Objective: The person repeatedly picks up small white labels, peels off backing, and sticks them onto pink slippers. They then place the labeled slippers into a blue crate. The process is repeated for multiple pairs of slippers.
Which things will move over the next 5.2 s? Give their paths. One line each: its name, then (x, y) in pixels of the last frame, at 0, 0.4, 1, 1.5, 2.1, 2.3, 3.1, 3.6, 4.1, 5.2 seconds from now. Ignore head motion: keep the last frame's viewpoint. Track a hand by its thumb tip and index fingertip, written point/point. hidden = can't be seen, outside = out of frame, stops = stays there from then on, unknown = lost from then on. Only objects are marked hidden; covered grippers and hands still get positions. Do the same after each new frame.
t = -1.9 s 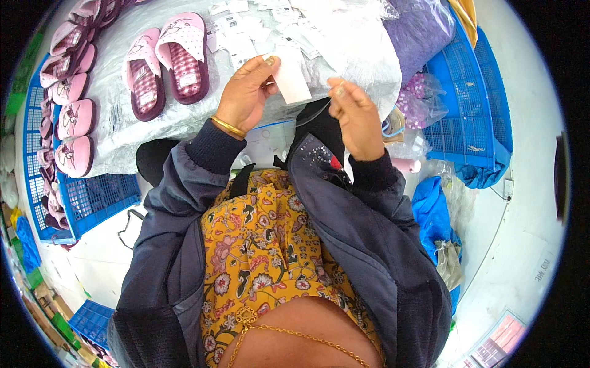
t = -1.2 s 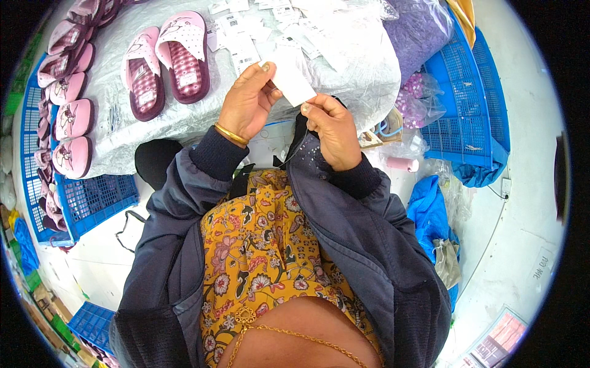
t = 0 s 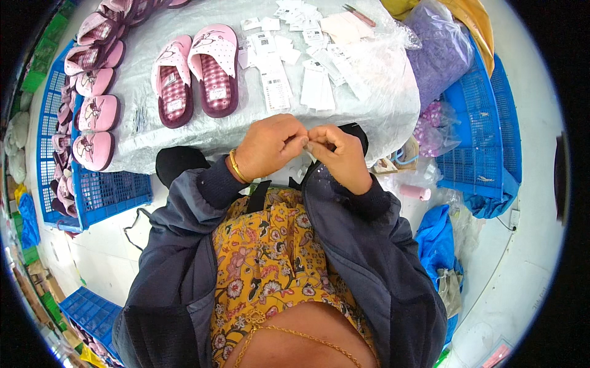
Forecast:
long white barcode label: (275, 85) (276, 74) (286, 111) (271, 128) (271, 152) (270, 155) (278, 133) (284, 141) (278, 174) (330, 149)
thin plastic tag string: (308, 158) hidden hidden hidden hidden hidden hidden hidden hidden (320, 129)
left hand: (301, 140)/(298, 133) (276, 111)/(277, 91) (272, 150)/(277, 137) (268, 139)/(271, 130) (276, 141)/(277, 131) (258, 122)/(270, 125) (279, 131)/(274, 130) (281, 141)/(278, 137) (280, 141)/(277, 141) (308, 73)/(289, 75)
right hand: (309, 146)/(310, 139) (315, 138)/(315, 133) (294, 117)/(292, 116) (293, 133)/(295, 127) (295, 138)/(296, 129) (299, 131)/(300, 125) (291, 136)/(295, 121) (292, 140)/(293, 132) (290, 154)/(292, 148) (321, 135)/(321, 133)

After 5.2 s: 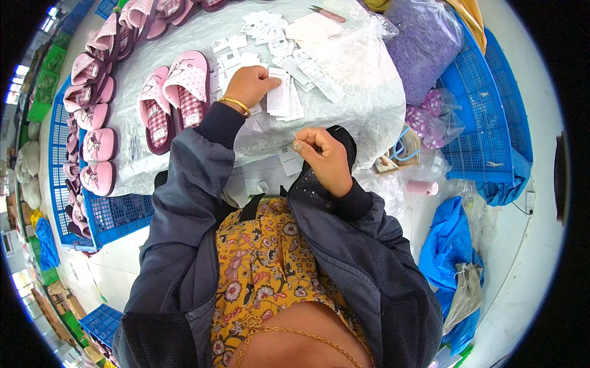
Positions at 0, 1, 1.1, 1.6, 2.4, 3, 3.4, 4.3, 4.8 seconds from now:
long white barcode label: (289, 160) (279, 163) (278, 164) (276, 172) (271, 167) (278, 175) (276, 177) (249, 175) (235, 174)
white paper tag: (279, 93) (274, 112) (274, 115) (267, 148) hidden hidden hidden hidden hidden
small white QR code label: hidden hidden hidden (226, 83) (228, 71) (243, 90) (257, 110) (237, 159) hidden
pink slipper with plaid insole: (157, 109) (157, 109) (157, 109) (157, 109) (157, 109) (157, 109) (157, 109) (157, 109) (162, 124)
thin plastic tag string: (295, 138) hidden hidden hidden (279, 134) (268, 114) (266, 116) hidden hidden
left hand: (280, 83)/(264, 88) (273, 121)/(264, 120) (273, 125)/(266, 121) (264, 140)/(265, 142) (230, 92)/(234, 81) (240, 93)/(238, 88) (253, 115)/(251, 108) (242, 137)/(237, 134) (164, 99)/(174, 88)
right hand: (296, 145)/(298, 142) (282, 124)/(287, 103) (283, 124)/(286, 108) (274, 154)/(276, 144) (281, 144)/(280, 136) (274, 127)/(277, 114) (265, 120)/(269, 101) (253, 141)/(255, 131) (239, 146)/(239, 142)

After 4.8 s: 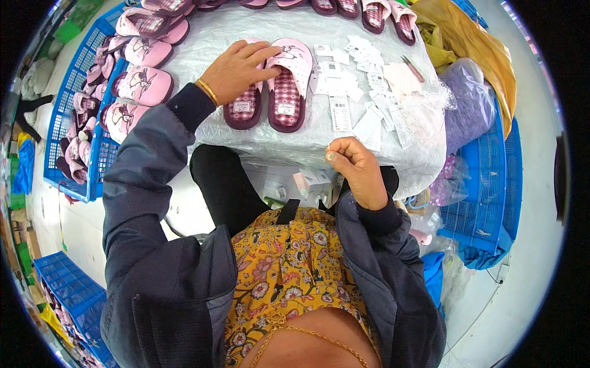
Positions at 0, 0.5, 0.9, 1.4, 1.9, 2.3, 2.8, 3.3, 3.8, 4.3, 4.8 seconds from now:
pale pink hang tag: (301, 183) (292, 171) (288, 165) (293, 166) (293, 167) (292, 167) (292, 168) (292, 168) (297, 171) stops
long white barcode label: (315, 179) (313, 168) (310, 169) (308, 169) (308, 168) (308, 168) (309, 167) (309, 166) hidden hidden hidden
pink slipper with plaid insole: (242, 97) (274, 113) (277, 116) stops
pink slipper with plaid insole: (289, 85) (312, 92) (310, 89) (310, 89) (309, 89) (310, 89) (313, 86) (314, 85) (307, 81) stops
left hand: (257, 73)/(275, 68) (288, 88)/(300, 83) (297, 94)/(299, 88) (292, 95)/(299, 94) (294, 94)/(301, 93) (293, 94)/(301, 93) (297, 91)/(305, 86) (296, 90)/(303, 84) (276, 103)/(286, 96) stops
right hand: (331, 156)/(330, 152) (322, 104)/(321, 102) (312, 106)/(315, 100) (306, 113)/(312, 103) (306, 113)/(310, 104) (304, 110)/(310, 103) (304, 105)/(310, 101) (306, 98)/(305, 99) (305, 105)/(304, 101) (301, 111)/(304, 100) (299, 109)/(304, 98)

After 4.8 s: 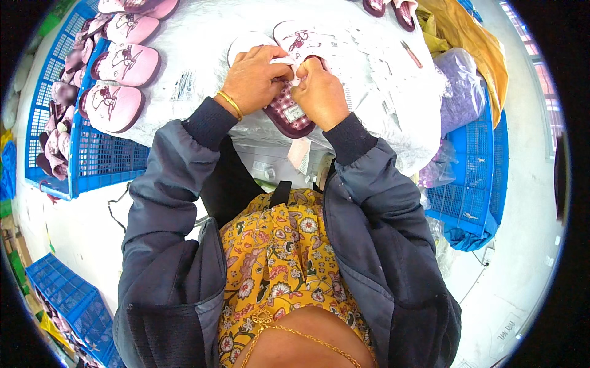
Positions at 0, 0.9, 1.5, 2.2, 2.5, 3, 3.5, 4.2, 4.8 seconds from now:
pale pink hang tag: (299, 153) (302, 149) (300, 144) (301, 151) (292, 145) (290, 146) (321, 143) (319, 123) (321, 123)
long white barcode label: hidden hidden hidden hidden (303, 156) (305, 155) (335, 155) (337, 133) (339, 133)
pink slipper with plaid insole: (276, 94) (277, 70) (270, 70) (267, 72) (261, 79) stops
pink slipper with plaid insole: (309, 56) (313, 45) (311, 41) (311, 59) (304, 65) stops
left hand: (278, 81)/(287, 74) (301, 75)/(298, 66) (307, 73)/(304, 62) (298, 72)/(300, 63) (290, 57)/(291, 57) (287, 59)/(292, 57) (289, 63)/(296, 62) (292, 83)/(299, 81) (294, 86)/(300, 81)
right hand: (297, 87)/(304, 75) (304, 83)/(308, 68) (302, 79)/(306, 62) (325, 87)/(325, 80) (331, 124)/(335, 109) (301, 145)/(315, 129) (333, 124)/(334, 121) (329, 104)/(328, 95) (327, 102)/(326, 97)

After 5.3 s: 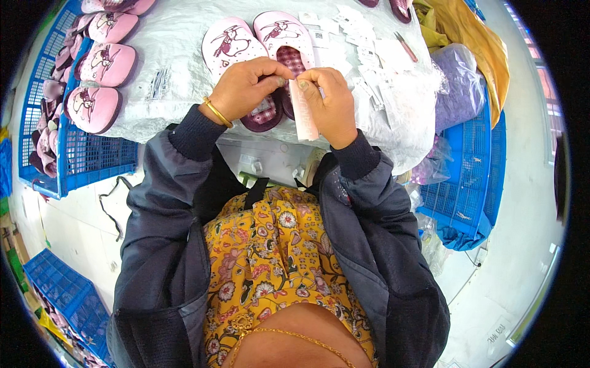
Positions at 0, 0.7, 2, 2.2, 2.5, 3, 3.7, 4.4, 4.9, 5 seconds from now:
pale pink hang tag: (303, 112) (302, 113) (296, 117) (292, 116) (283, 117) (316, 79) hidden hidden hidden hidden
pink slipper with plaid insole: (241, 71) (241, 71) (241, 71) (241, 71) (245, 68) (270, 50) hidden hidden hidden hidden
pink slipper with plaid insole: (288, 55) (288, 55) (288, 55) (288, 55) (289, 48) (292, 35) hidden hidden hidden hidden
pink slipper with plaid insole: (92, 109) (92, 109) (92, 109) (92, 109) (92, 109) (92, 109) (104, 105) (176, 51) (199, 42) (201, 42)
pink slipper with plaid insole: (105, 64) (105, 64) (105, 64) (105, 64) (105, 64) (105, 64) (117, 64) (218, 48) (243, 53) (244, 53)
pale pink hang tag: hidden hidden hidden hidden hidden hidden hidden (402, 58) (380, 48) (377, 46)
left hand: (278, 82)/(286, 77) (281, 84)/(284, 76) (275, 81)/(279, 76) (276, 81)/(278, 76) (229, 54)/(227, 50) (207, 61)/(204, 54) (100, 75)/(86, 72) (167, 41)/(185, 36) (208, 61)/(212, 53) (211, 66)/(211, 57)
right hand: (303, 86)/(303, 81) (296, 86)/(297, 82) (288, 87)/(290, 82) (288, 86)/(294, 83) (265, 71)/(278, 44) (308, 26)/(307, 18) outside (356, 84)/(357, 76) (377, 52)/(379, 46) (376, 51)/(377, 48)

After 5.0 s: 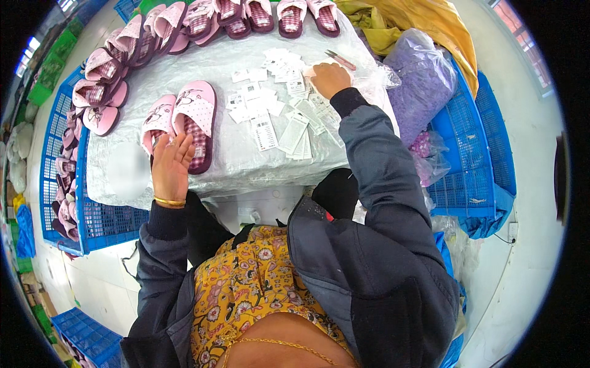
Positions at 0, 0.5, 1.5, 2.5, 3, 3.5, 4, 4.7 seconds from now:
pink slipper with plaid insole: (159, 125) (161, 140) stops
pale pink hang tag: (311, 72) (309, 76) (303, 129) (354, 159) (341, 181) (338, 164) (337, 163) (331, 165)
thin plastic tag string: hidden hidden hidden (378, 182) (375, 191) (357, 202) (356, 207) (354, 229)
left hand: (170, 142)/(172, 134) (215, 148)/(210, 136) (308, 113)/(309, 114) (353, 146)/(350, 149) (339, 165)/(341, 163) (326, 145)/(331, 145) (326, 146)/(330, 145) (323, 156)/(324, 156)
right hand: (316, 76)/(317, 73) (308, 80)/(314, 82) (345, 170)/(355, 164) (375, 176)/(378, 170) (351, 175)/(356, 173) (336, 188)/(342, 186) (337, 188)/(343, 185) (333, 186)/(338, 186)

